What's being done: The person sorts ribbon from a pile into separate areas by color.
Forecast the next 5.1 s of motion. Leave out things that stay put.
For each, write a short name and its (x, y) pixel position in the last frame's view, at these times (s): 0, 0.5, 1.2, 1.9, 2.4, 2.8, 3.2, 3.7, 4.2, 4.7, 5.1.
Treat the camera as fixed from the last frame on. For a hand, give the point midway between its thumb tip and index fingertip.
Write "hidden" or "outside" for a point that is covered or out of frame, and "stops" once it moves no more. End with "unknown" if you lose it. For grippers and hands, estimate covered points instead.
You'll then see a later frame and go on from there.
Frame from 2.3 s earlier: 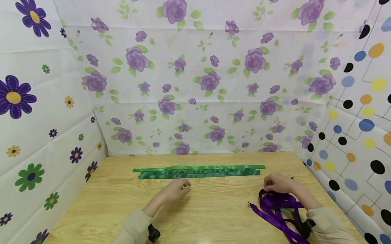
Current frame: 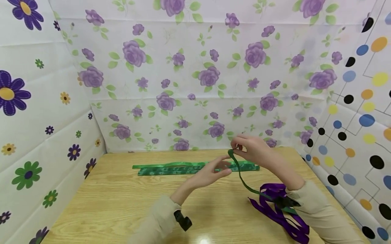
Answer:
dark green ribbon: (255, 191) (245, 194) (216, 188) (207, 158) (206, 167) (201, 173) (200, 179) (201, 176) stops
left hand: (227, 161) (225, 168) (210, 164) (175, 166) (152, 171) (146, 176) (145, 178) (143, 178) (142, 176) (138, 171) (144, 169)
right hand: (231, 151) (225, 151) (233, 150) (256, 145) (255, 158) (250, 167) (249, 172) (252, 172) (251, 171) (254, 164) (252, 161)

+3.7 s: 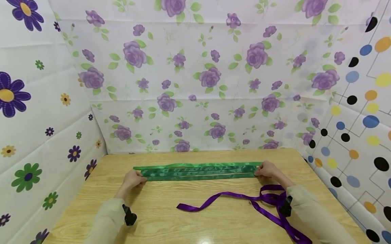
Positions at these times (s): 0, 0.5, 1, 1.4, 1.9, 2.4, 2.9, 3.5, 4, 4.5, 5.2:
purple satin ribbon: (217, 195) (217, 195) (217, 195) (217, 195) (217, 195) (217, 195) (217, 195) (217, 195) (215, 189) (207, 186) (206, 181)
left hand: (144, 179) (143, 177) (139, 173) (144, 171) (151, 171) (160, 172) (173, 177) (195, 188) (218, 177) (211, 184) (179, 185)
right hand: (253, 173) (253, 173) (255, 165) (253, 163) (250, 162) (248, 164) (243, 175) (237, 195) (224, 186) (225, 178) (240, 173)

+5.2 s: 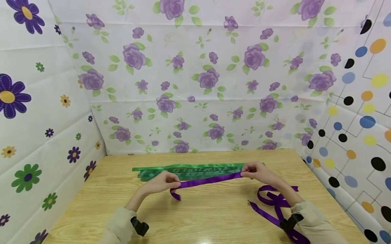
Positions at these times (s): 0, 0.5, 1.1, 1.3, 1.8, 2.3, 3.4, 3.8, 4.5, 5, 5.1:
purple satin ribbon: (205, 181) (202, 188) (200, 191) stops
long purple satin ribbon: (280, 224) (280, 224) (280, 224) (280, 224) (280, 224) (280, 224) (280, 224) (280, 224) (287, 229) (283, 226) (279, 225)
left hand: (178, 185) (161, 189) (152, 190) (150, 191) (146, 191) (147, 187) (160, 185) (164, 185) (176, 194) (194, 199) (201, 198)
right hand: (239, 174) (241, 181) (243, 186) (244, 186) (246, 186) (248, 179) (249, 178) (250, 187) (247, 204) (233, 196) (229, 194)

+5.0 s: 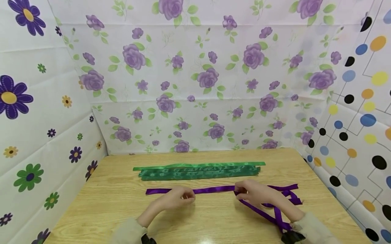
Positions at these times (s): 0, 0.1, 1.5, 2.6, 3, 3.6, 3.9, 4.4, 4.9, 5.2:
long purple satin ribbon: (281, 224) (276, 224) (240, 195) (203, 173) (188, 177) (175, 191) (186, 194) (194, 197) stops
left hand: (194, 198) (200, 197) (189, 167) (140, 158) (124, 168) (109, 184) (118, 193) (123, 198) (122, 194) (122, 187)
right hand: (233, 195) (228, 193) (218, 189) (246, 181) (248, 182) (241, 189) (252, 189) (261, 190) (261, 187) (259, 180)

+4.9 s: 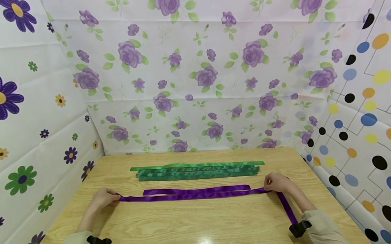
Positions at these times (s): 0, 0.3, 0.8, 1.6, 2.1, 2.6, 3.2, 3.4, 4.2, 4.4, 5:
purple satin ribbon: (280, 195) (280, 195) (280, 195) (280, 195) (280, 195) (280, 195) (290, 197) (288, 194) (261, 171) (251, 173) (236, 176)
left hand: (119, 195) (119, 188) (135, 179) (152, 179) (161, 182) (168, 186) (177, 187) (179, 187) (196, 187) (205, 183) (230, 179)
right hand: (260, 187) (258, 180) (251, 171) (245, 177) (255, 181) (268, 178) (277, 176) (277, 174) (260, 169) (252, 169) (232, 167)

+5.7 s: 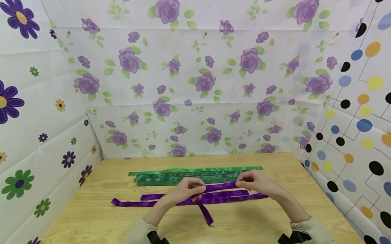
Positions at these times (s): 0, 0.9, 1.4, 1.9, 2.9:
purple satin ribbon: (219, 187) (199, 202) (198, 207) stops
left hand: (203, 188) (161, 202) (157, 205) (153, 207) (146, 196)
right hand: (234, 183) (237, 196) (239, 201) (240, 202) (246, 190)

